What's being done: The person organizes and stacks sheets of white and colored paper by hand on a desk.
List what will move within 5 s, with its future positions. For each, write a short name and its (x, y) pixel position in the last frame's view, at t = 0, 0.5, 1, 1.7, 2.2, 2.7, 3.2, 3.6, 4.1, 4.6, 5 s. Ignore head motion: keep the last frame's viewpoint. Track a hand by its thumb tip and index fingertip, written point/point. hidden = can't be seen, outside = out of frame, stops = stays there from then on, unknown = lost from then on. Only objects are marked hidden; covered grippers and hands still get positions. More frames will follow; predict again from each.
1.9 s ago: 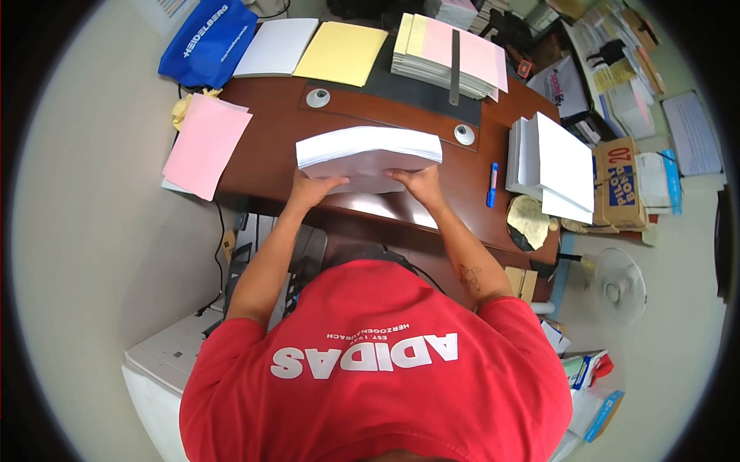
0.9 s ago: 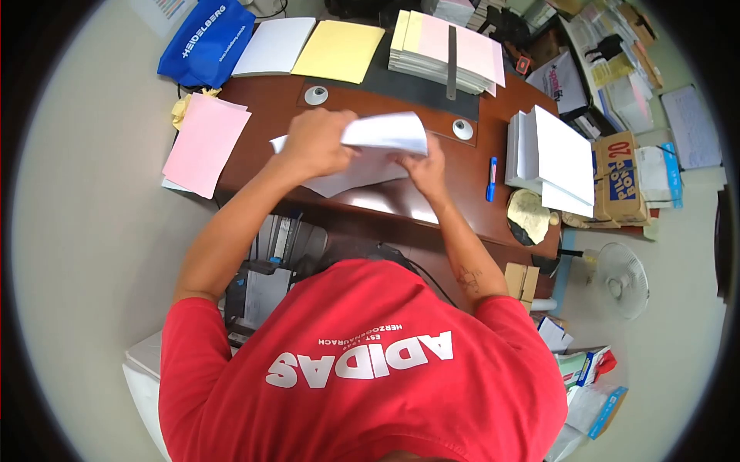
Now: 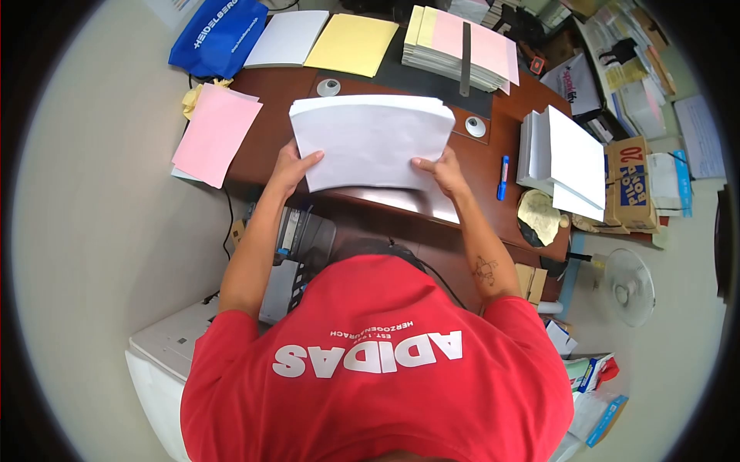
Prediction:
stack of white paper: (371, 141) (378, 148) (383, 151) (382, 152) (390, 169) (387, 166) (399, 154) (405, 156) (401, 167) (394, 166) (391, 146)
left hand: (322, 152)/(318, 138) (334, 157)/(322, 138) (330, 150)/(323, 124) (308, 105)/(299, 94) (295, 165)/(331, 197) (378, 160)/(367, 162) (365, 177)/(350, 160) (370, 177)/(355, 164) (369, 192)/(352, 176) (359, 195)/(349, 177) (359, 182)/(348, 162)
right hand: (413, 161)/(418, 143) (415, 165)/(425, 148) (423, 167)/(432, 147) (424, 149)/(427, 138) (432, 167)/(428, 171) (396, 158)/(401, 155) (443, 164)/(450, 138) (443, 159)/(451, 140) (441, 174)/(445, 159) (431, 176)/(435, 165) (433, 162)/(435, 147)

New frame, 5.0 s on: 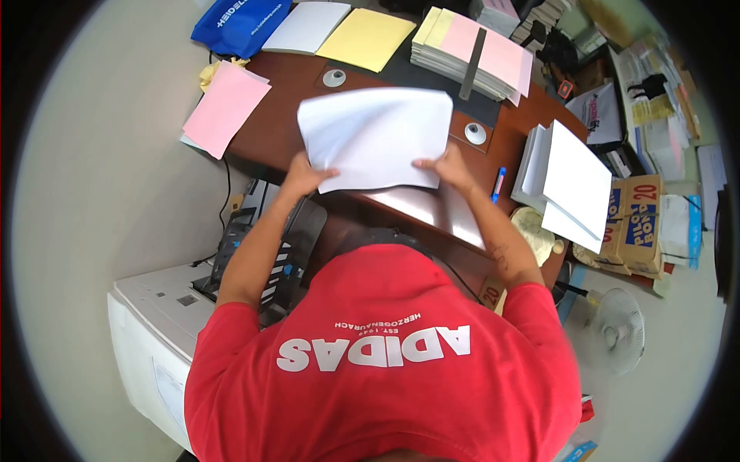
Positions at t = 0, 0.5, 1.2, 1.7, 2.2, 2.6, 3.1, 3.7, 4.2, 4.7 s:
stack of white paper: (375, 139) (362, 114) (378, 137) (378, 139) (358, 140) (252, 114) (236, 111) stops
left hand: (338, 170)/(332, 150) (313, 113)/(315, 117) (334, 161)/(328, 149) (333, 160)/(330, 147) (321, 176)/(318, 162) (244, 157)/(241, 155) (226, 139)/(228, 143) (226, 166)/(226, 173) (444, 168)/(437, 163) (560, 182)/(540, 178)
right hand: (416, 160)/(421, 145) (406, 110)/(407, 112) (419, 161)/(429, 147) (421, 163)/(434, 151) (406, 139)/(409, 125) (283, 87)/(285, 75) (262, 79)/(269, 73) (336, 110)/(348, 102) (600, 241)/(606, 246) (611, 240)/(601, 238)

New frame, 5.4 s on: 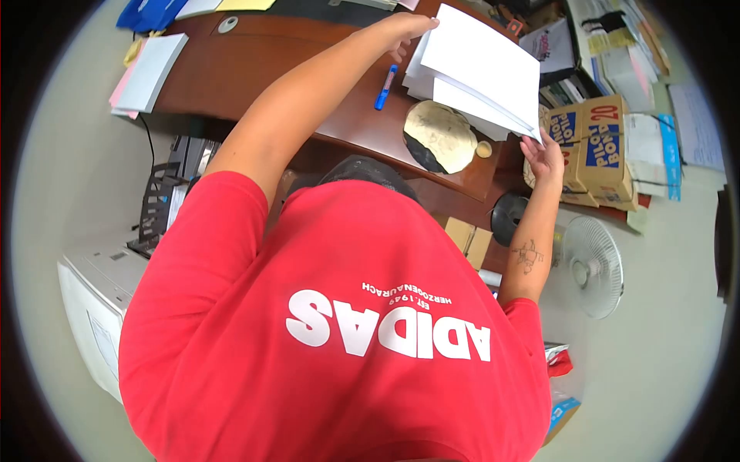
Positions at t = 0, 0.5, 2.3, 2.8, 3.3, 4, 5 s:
stack of white paper: (483, 67) (486, 64) hidden (309, 31) (256, 95) (244, 101) (241, 79)
left hand: (443, 25)/(415, 25) (447, 46)/(430, 54) unknown

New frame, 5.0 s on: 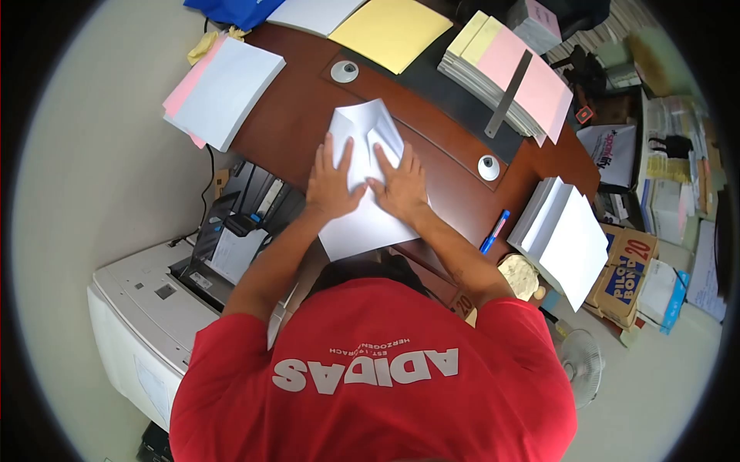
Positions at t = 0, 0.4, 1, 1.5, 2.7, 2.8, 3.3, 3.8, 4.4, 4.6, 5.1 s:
stack of white paper: (367, 181) (367, 173) (353, 180) (366, 171) (381, 173) (374, 171) (384, 171) (386, 167) (364, 183) (350, 180) (347, 175)
left hand: (360, 177)/(353, 134) (310, 134)/(298, 126) (325, 173)/(312, 171) (324, 169)/(314, 169) (365, 150)/(348, 111) (330, 129)/(325, 113) (390, 179)/(369, 142) (382, 186)/(356, 140) (332, 194)/(325, 185) (338, 202)/(323, 191) (340, 204)/(323, 195)
right hand: (372, 179)/(380, 143) (406, 154)/(431, 135) (346, 193)/(369, 143) (417, 116)/(401, 115) (408, 159)/(410, 158) (408, 157)/(410, 156) (410, 158)/(410, 158) (410, 157)/(410, 156) (450, 156)/(408, 158) (387, 140)/(405, 144) (356, 153)/(413, 144)

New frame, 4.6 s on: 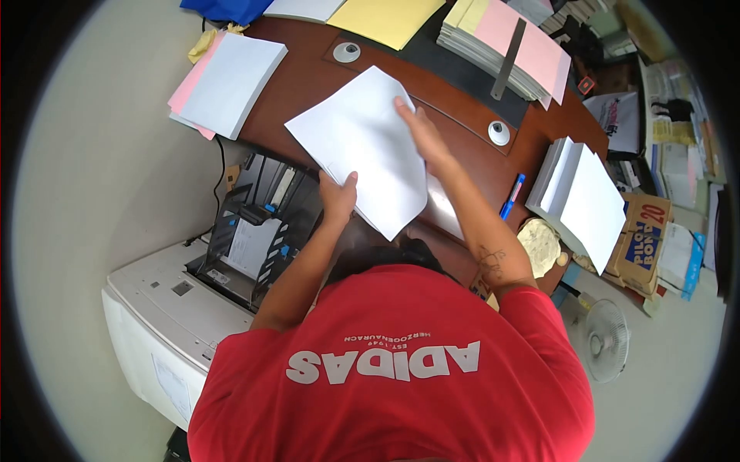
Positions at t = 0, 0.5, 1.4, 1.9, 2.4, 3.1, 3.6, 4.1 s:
stack of white paper: (363, 150) (360, 146) (361, 137) (361, 149) (369, 155) (380, 142) (395, 139) (382, 140)
left hand: (353, 174)/(337, 166) (356, 176)/(337, 169) (279, 147)/(291, 124) (325, 168)/(297, 158) (275, 167)/(327, 168) (340, 142)/(321, 133) (372, 137)/(366, 142) (337, 124)/(339, 129)
right hand: (397, 103)/(415, 111) (367, 123)/(422, 110) (400, 138)/(401, 144) (397, 149)/(406, 153) (410, 148)/(405, 155) (418, 139)/(420, 134) (403, 121)/(407, 121) (418, 119)/(422, 115)

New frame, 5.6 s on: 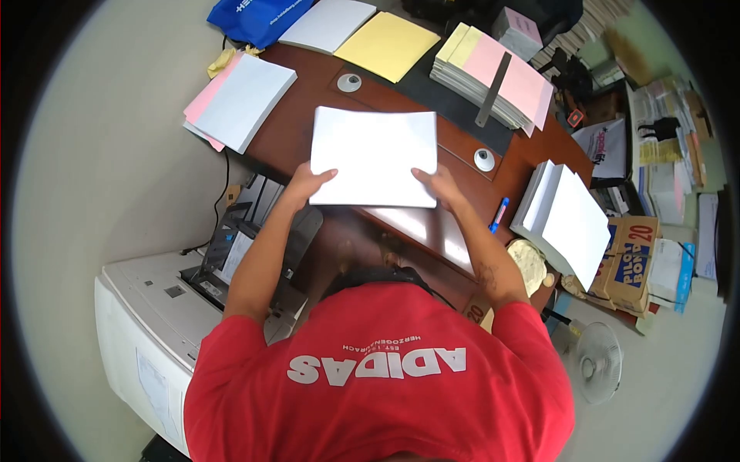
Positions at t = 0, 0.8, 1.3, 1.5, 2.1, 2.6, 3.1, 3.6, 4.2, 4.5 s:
stack of white paper: (373, 157) (370, 180) (369, 192) (368, 192) (372, 193) (384, 187) (380, 191) (393, 189) (387, 192) (393, 189)
left hand: (337, 173)/(332, 164) (335, 184)/(326, 175) (334, 175)/(326, 170) (333, 179)/(322, 163) (339, 173)/(338, 169) (347, 178)/(335, 170) (345, 190)/(347, 193) (369, 215)/(356, 205) (345, 201)/(332, 202) (373, 182)/(367, 186)
right hand: (412, 173)/(414, 168) (407, 196)/(415, 188) (406, 187)/(416, 176) (401, 189)/(418, 186) (404, 191)/(416, 181) (421, 184)/(433, 175) (431, 203)/(437, 191) (412, 181)/(411, 177) (425, 187)/(434, 181) (414, 171)/(416, 176)

